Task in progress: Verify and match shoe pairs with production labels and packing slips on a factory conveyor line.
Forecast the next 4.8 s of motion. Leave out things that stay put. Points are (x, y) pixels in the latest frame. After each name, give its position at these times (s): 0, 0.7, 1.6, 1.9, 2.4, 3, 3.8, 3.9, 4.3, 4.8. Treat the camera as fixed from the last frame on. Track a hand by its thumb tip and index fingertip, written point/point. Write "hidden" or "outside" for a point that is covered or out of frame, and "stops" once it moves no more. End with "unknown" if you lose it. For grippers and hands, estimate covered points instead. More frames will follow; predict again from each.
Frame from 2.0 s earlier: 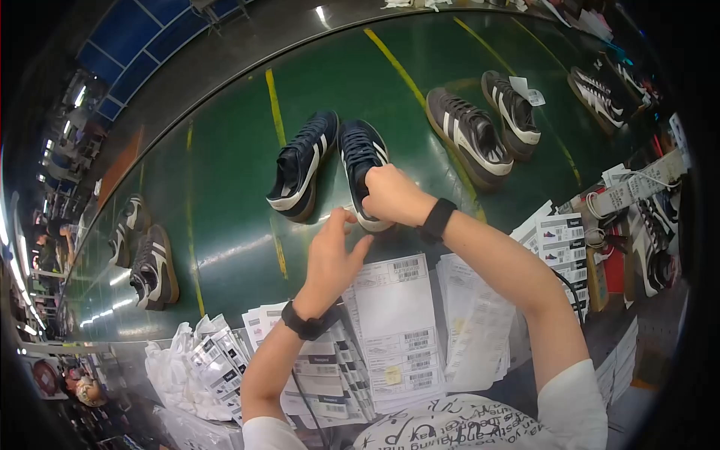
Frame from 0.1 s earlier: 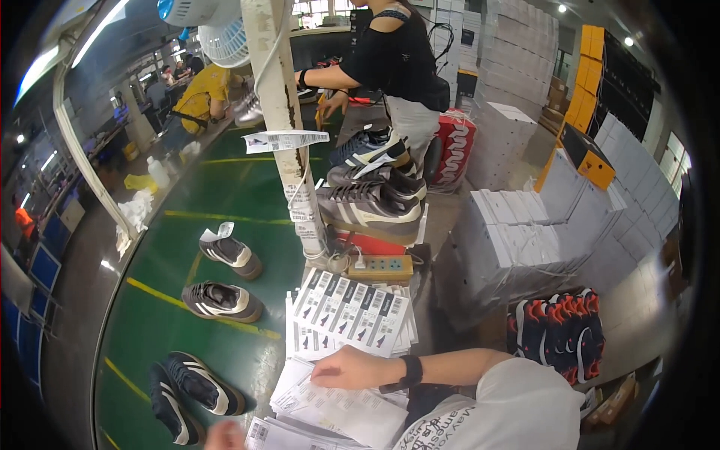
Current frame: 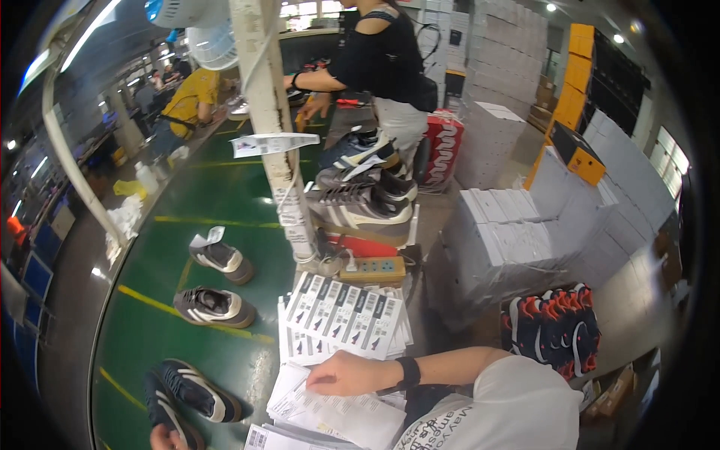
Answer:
navy sneaker with white stripes: (167, 412) (171, 406) (165, 424) (158, 436) (163, 425) (164, 434) (169, 432) (174, 431) outside (213, 420)
navy sneaker with white stripes: (200, 390) (200, 390) (200, 390) (200, 390) (200, 390) (228, 414) (211, 364) (186, 361) (205, 368) (205, 368)
translucent sheet of small stickers: (349, 416) (370, 404) stops
left hand: (179, 434)/(164, 429) (185, 419)/(154, 397) outside/(147, 429) outside/(148, 433) (183, 442)/(158, 430) (281, 428)/(256, 435) (204, 448)/(178, 437) outside outside outside
right hand: (313, 390)/(311, 388) (293, 422)/(284, 420) outside outside (215, 373)/(209, 365) (226, 398)/(213, 396) (180, 337)/(180, 336) (168, 337)/(169, 331) outside/(212, 448) (188, 409)/(183, 403)

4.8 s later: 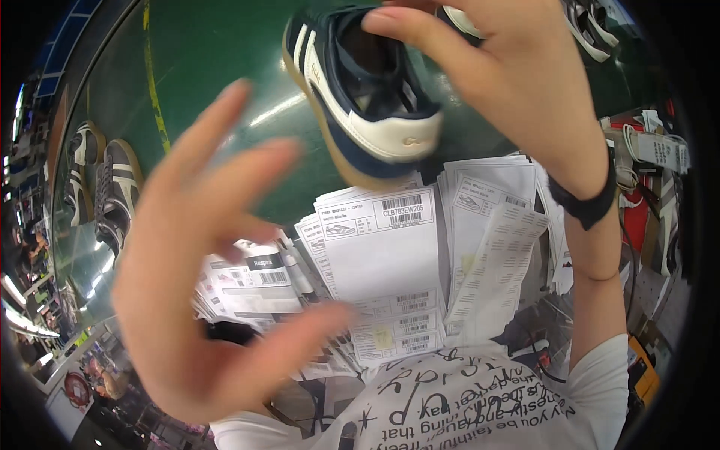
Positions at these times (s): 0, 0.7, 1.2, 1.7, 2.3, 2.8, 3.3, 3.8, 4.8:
navy sneaker with white stripes: (362, 90) (441, 45) stops
partly used barcode label sheet: (380, 276) (398, 278) (405, 263) (389, 272) (395, 293) (385, 280) stops
white barcode label: hidden (395, 228) (407, 245) (571, 232) (445, 385) (484, 372) (529, 313) outside hidden
taped bundle of barcode label sheets: (478, 225) (478, 225) (478, 225) (478, 225) (478, 225) (478, 225) (478, 225) (478, 225) (640, 369)
translucent sheet of small stickers: (495, 270) (495, 270) (495, 270) (495, 270) (495, 270) (495, 270) (495, 270) (495, 270) (506, 247)
left hand: (326, 295)/(254, 154) (358, 281)/(344, 265) (362, 322)/(354, 314) (341, 265)/(334, 257) (334, 379)/(408, 329) (351, 367)/(437, 339) (414, 332)/(436, 274) (428, 270)/(371, 197) (380, 334)/(327, 228)
right hand: (398, 37)/(401, 18) (447, 238)/(450, 211) (352, 312)/(368, 302) (616, 247)/(610, 251) (501, 310)/(533, 257) (547, 298)/(534, 292) (552, 261)/(551, 241) outside unknown

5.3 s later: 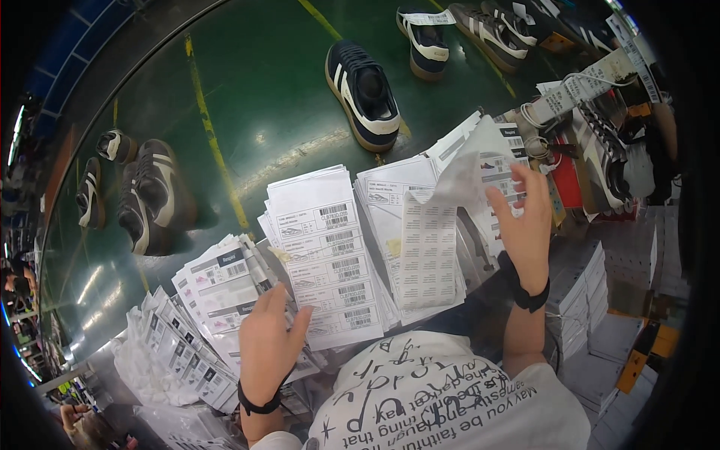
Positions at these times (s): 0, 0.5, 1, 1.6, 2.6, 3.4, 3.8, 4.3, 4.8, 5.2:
gray sneaker with white stripes: (162, 189) (162, 189) (162, 189) (162, 189) (190, 153) (237, 121) (241, 116) (266, 116) stops
translucent sheet of small stickers: (439, 231) (430, 236) (424, 241) (431, 245) (423, 257) (423, 257) (423, 257) (421, 257) (418, 263) (415, 264)
left hand: (309, 310)/(284, 279) (418, 250)/(416, 258) (415, 281)/(393, 254) (419, 261)/(423, 260) (218, 174)/(203, 180) (253, 166)/(250, 143) (258, 158)/(258, 137) (399, 285)/(380, 274) (404, 275)/(400, 231) (396, 272)/(396, 230)
right hand: (487, 197)/(508, 171) (451, 265)/(448, 248) (439, 290)/(443, 261) (446, 276)/(458, 254) (471, 171)/(461, 176) (268, 143)/(268, 137) (265, 153)/(274, 153) (448, 230)/(444, 215) (419, 262)/(414, 240) (417, 257)/(410, 242)

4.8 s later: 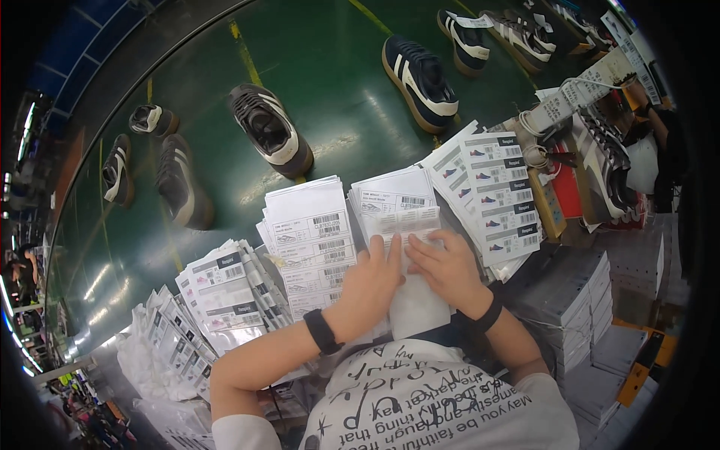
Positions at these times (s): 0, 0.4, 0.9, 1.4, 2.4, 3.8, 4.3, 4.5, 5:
gray sneaker with white stripes: (270, 129) (270, 129) (270, 129) (270, 129) (270, 129) (270, 129) (311, 171) (329, 219) (349, 84)
gray sneaker with white stripes: (183, 182) (183, 182) (183, 182) (183, 182) (183, 182) (217, 121) (234, 130) (234, 130) (237, 123)
left hand: (400, 281)/(396, 238) (392, 278)/(393, 237) (394, 281)/(391, 234) (395, 286)/(387, 229) (215, 199)/(185, 163) (229, 155)/(211, 121) (323, 207)/(290, 188) (328, 268)/(278, 240) (263, 170)/(244, 146)
right hand: (415, 269)/(409, 248) (412, 264)/(406, 249) (415, 262)/(411, 253) (416, 254)/(414, 251) (465, 229)/(463, 226) (332, 88)/(324, 71) (285, 120)/(299, 119) (290, 152)/(304, 156) (337, 35)/(335, 31)

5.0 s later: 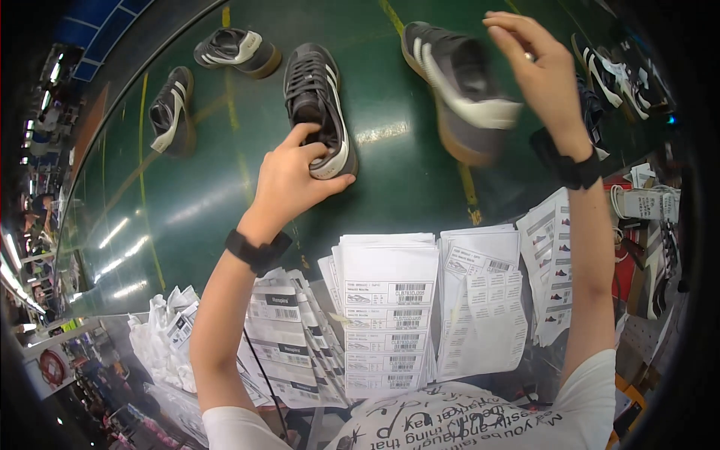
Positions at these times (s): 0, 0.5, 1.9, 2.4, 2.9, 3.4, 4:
gray sneaker with white stripes: (461, 90) (535, 72) stops
gray sneaker with white stripes: (317, 110) (386, 275) (372, 124) (372, 124) (395, 82) (472, 73) (472, 73)
gray sneaker with white stripes: (237, 52) (237, 52) (237, 52) (237, 52) (237, 52) (262, 12) (260, 76)
gray sneaker with white stripes: (173, 110) (173, 110) (173, 110) (173, 110) (173, 110) (173, 110) (214, 77)
white barcode label: hidden hidden (392, 295) (394, 334) (544, 57) (564, 72) (564, 72)
left hand: (345, 183)/(323, 144) (413, 380)/(371, 369) (387, 303)/(411, 262) (361, 253)/(396, 243) (410, 158)/(410, 128) (344, 36)/(306, 23) (272, 117)/(248, 103)
right hand: (489, 39)/(482, 30) (384, 214)/(383, 202) (418, 289)/(416, 276) (373, 343)/(388, 334) (530, 65)/(544, 60) (577, 116)/(594, 98) (561, 286)/(581, 256)

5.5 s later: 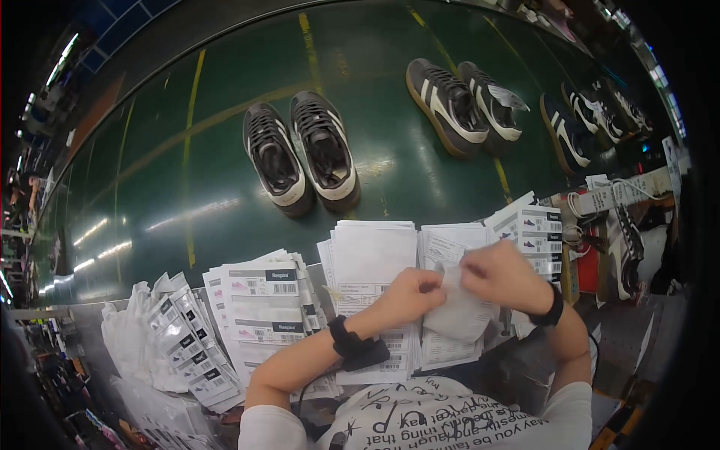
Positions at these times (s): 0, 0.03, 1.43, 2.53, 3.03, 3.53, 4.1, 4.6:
gray sneaker with white stripes: (325, 148) (325, 148) (325, 148) (325, 148) (325, 148) (381, 135) (406, 249) (429, 117)
gray sneaker with white stripes: (276, 157) (276, 157) (276, 157) (319, 132) (296, 125) (284, 148) (284, 148) (294, 144)
small white sticker: hidden hidden (462, 281) (347, 188) hidden hidden hidden hidden
left hand: (444, 297)/(445, 301) (444, 296)/(444, 300) (445, 293)/(436, 290) (308, 161)/(316, 105) (298, 154)/(300, 104) (415, 206)/(385, 185) (419, 327)/(397, 264) (316, 199)/(302, 168)
right hand: (463, 278)/(461, 269) (465, 256)/(461, 251) (463, 285)/(468, 273) (375, 201)/(362, 191) (387, 220)/(394, 222) (383, 130)/(386, 108) (384, 177)/(392, 186) (435, 73)/(428, 73)

